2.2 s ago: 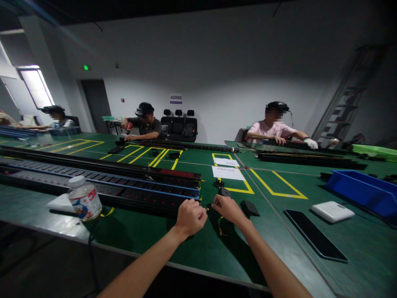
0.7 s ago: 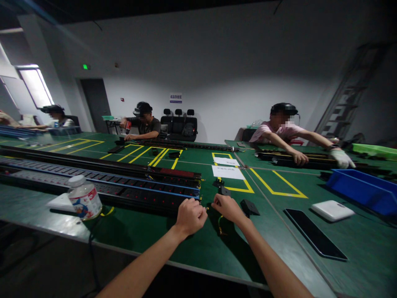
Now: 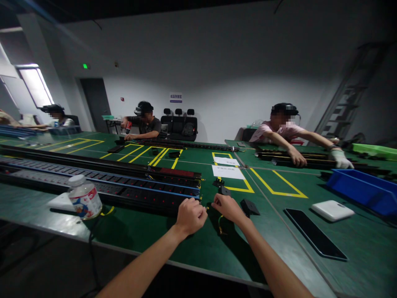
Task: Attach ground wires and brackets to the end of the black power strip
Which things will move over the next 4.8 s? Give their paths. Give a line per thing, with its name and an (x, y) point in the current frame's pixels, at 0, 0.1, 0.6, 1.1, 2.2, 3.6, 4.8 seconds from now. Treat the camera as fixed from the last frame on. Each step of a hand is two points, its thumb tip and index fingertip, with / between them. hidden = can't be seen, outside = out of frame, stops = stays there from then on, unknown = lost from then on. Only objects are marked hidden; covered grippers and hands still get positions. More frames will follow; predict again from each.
left hand: (203, 208)/(200, 218) (203, 208)/(199, 217) (203, 208)/(200, 217) (203, 208)/(199, 217) (203, 208)/(199, 217) (205, 212)/(202, 208) (206, 208)/(202, 210)
right hand: (215, 204)/(216, 205) (215, 204)/(216, 205) (214, 204)/(215, 204) (215, 204)/(215, 204) (215, 204)/(215, 205) (212, 194)/(211, 196) (206, 198)/(203, 201)

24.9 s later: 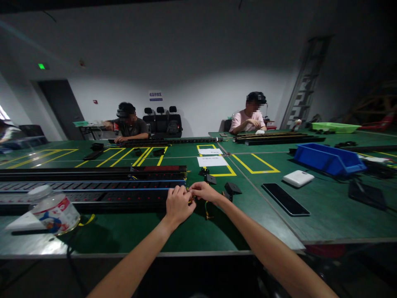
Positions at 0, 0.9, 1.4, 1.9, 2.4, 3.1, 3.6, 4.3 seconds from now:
right hand: (189, 193)/(189, 193) (189, 193)/(189, 195) (187, 191)/(189, 195) (187, 191)/(190, 196) (189, 192)/(190, 197) (188, 189)/(192, 195) (188, 189)/(193, 195) (194, 189)/(198, 196)

